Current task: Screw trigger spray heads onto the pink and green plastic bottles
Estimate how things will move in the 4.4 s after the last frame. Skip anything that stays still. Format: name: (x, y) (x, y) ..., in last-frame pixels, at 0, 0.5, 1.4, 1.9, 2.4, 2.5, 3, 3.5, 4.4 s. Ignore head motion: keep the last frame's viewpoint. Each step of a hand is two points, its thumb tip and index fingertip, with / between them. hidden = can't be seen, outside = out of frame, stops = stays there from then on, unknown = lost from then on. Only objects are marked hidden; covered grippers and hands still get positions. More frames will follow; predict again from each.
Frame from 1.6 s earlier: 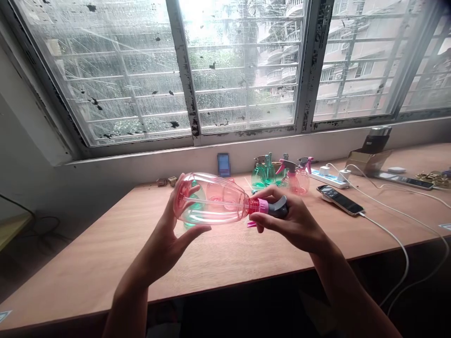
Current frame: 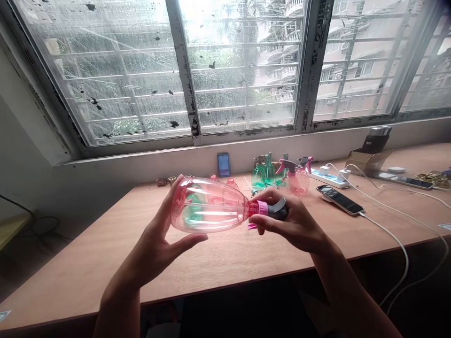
pink plastic bottle: (209, 205) (210, 202) (214, 198) (215, 195) (214, 193) (212, 196) (211, 197) (215, 188) (212, 193)
left hand: (202, 234)/(182, 179) (205, 232)/(183, 178) (200, 218)/(193, 178) (193, 216)/(187, 181) (194, 217)/(185, 191) (199, 217)/(184, 197) (199, 216)/(187, 188) (203, 220)/(186, 186) (197, 208)/(192, 182)
right hand: (246, 228)/(252, 214) (247, 225)/(252, 208) (249, 221)/(256, 207) (251, 215)/(257, 205) (249, 215)/(258, 204) (248, 220)/(258, 205) (247, 222)/(255, 205) (249, 217)/(259, 207) (244, 218)/(251, 208)

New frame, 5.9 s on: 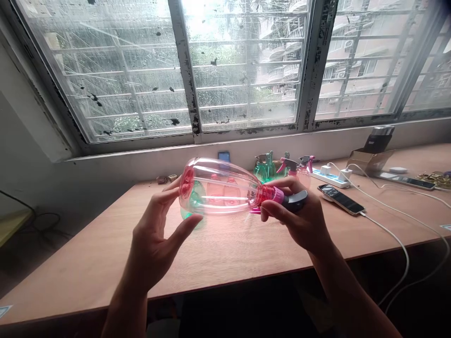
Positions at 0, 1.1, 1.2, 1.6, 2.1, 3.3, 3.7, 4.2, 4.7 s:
pink plastic bottle: (218, 187) (211, 192) (213, 188) (210, 195) (214, 189) (219, 189) (220, 189) (215, 190) (202, 217)
pink and grey trigger spray head: (289, 199) (275, 208) (278, 205) (275, 211) (278, 207) (282, 202) (281, 203) (273, 204) (258, 232)
left hand: (199, 218)/(190, 191) (199, 213)/(186, 190) (201, 216)/(187, 187) (195, 217)/(185, 190) (199, 221)/(189, 186) (204, 219)/(193, 190) (202, 219)/(192, 192) (198, 213)/(193, 188) (166, 188)/(194, 189)
right hand: (256, 206)/(266, 195) (247, 221)/(256, 203) (249, 218)/(260, 203) (248, 222)/(258, 208) (249, 222)/(260, 203) (253, 210)/(265, 202) (253, 208)/(262, 204) (250, 206)/(257, 205) (235, 237)/(238, 225)

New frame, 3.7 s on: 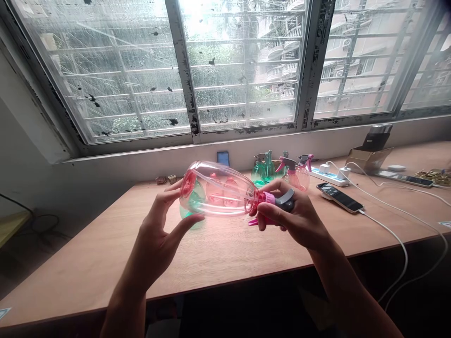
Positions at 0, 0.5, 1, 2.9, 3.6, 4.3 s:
pink plastic bottle: (218, 189) (214, 190) (201, 217) (308, 191) (306, 191) (303, 188)
pink and grey trigger spray head: (279, 202) (273, 203) (256, 232) (340, 175) (318, 171) (315, 173)
green plastic bottle: (192, 208) (192, 208) (192, 208) (192, 208) (192, 208) (195, 225)
left hand: (201, 219)/(190, 192) (197, 213)/(191, 188) (164, 188)/(192, 189) (195, 222)/(183, 198) (201, 209)/(194, 188) (212, 218)/(202, 189)
right hand: (252, 207)/(261, 203) (249, 205)/(255, 204) (234, 237)/(237, 225) (338, 169)/(340, 167) (313, 177)/(320, 169) (251, 195)/(252, 190)

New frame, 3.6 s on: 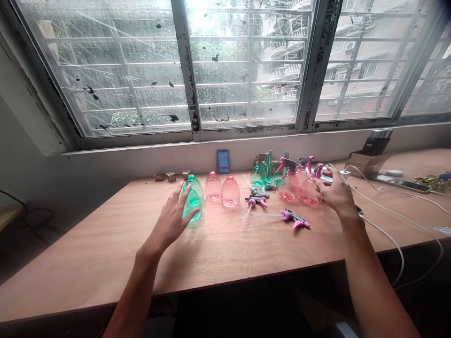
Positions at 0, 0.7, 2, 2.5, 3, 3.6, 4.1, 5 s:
green plastic bottle: (192, 206) (197, 224) hidden hidden (204, 250) (197, 232) hidden hidden
green and grey trigger spray head: (258, 193) (257, 195) hidden (290, 210) (300, 226) (305, 231) (304, 232) (284, 225)
left hand: (200, 207)/(194, 185) (211, 217)/(202, 187) (209, 236)/(207, 190) (218, 249)/(212, 204) (233, 307)/(199, 195) (201, 253)/(184, 179) (197, 256)/(155, 184) (207, 265)/(166, 175)
right hand: (314, 179)/(321, 171) (250, 195)/(252, 190) unknown

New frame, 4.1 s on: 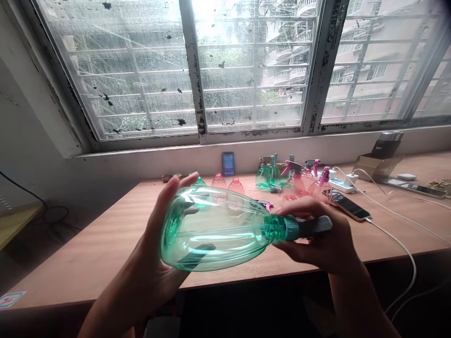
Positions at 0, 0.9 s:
green and grey trigger spray head: (306, 227) (288, 221)
left hand: (207, 250)/(173, 184) (216, 259)/(180, 176)
right hand: (267, 243)/(273, 220) (257, 239)/(263, 216)

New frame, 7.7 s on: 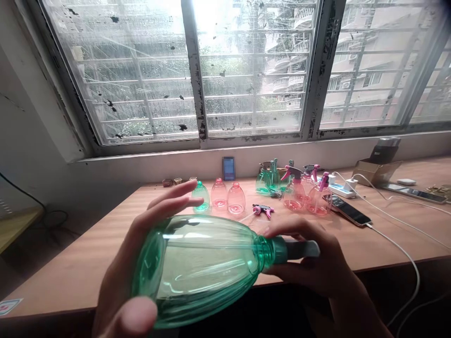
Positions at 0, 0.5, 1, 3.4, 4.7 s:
green plastic bottle: (197, 269) (202, 253) (196, 273) (210, 225) (213, 225)
green and grey trigger spray head: (294, 250) (300, 254) (299, 246) (307, 240) (298, 227)
left hand: (167, 228)/(184, 201) (177, 226)/(189, 188) (175, 263)/(175, 202) (202, 266)/(197, 211) (200, 258)/(169, 192)
right hand: (257, 270)/(262, 241) (258, 266)/(265, 240) (261, 277)/(268, 240) (263, 244)/(273, 224) (263, 244)/(270, 219)

